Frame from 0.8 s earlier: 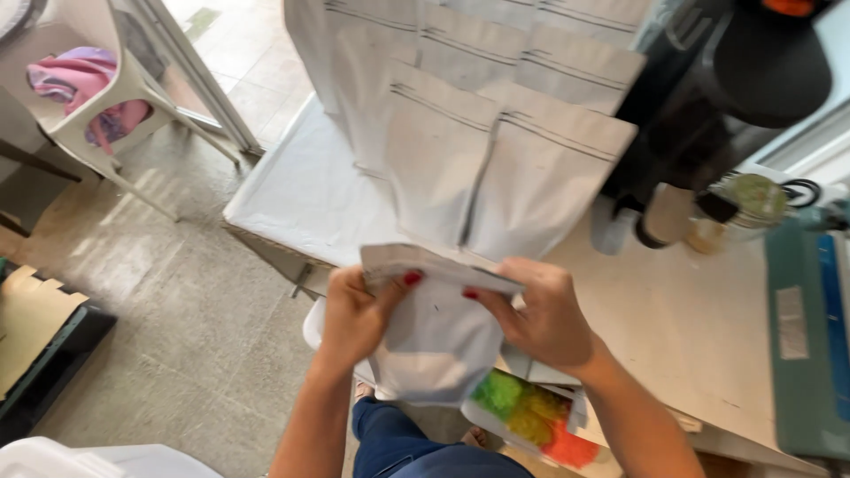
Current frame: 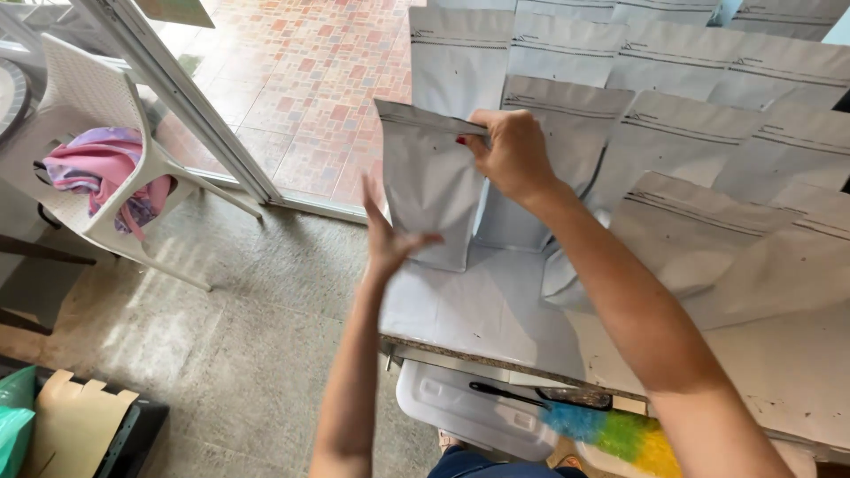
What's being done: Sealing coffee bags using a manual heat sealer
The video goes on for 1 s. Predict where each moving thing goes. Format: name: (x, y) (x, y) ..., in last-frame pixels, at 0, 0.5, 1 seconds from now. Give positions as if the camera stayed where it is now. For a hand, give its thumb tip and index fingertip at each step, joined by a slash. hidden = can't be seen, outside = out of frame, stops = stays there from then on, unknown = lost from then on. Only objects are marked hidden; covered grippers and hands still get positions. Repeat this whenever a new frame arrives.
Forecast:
white coffee bag: (430, 186) (439, 144) (429, 144)
left hand: (444, 234)/(364, 173) (468, 222)/(392, 171) (472, 245)/(395, 217)

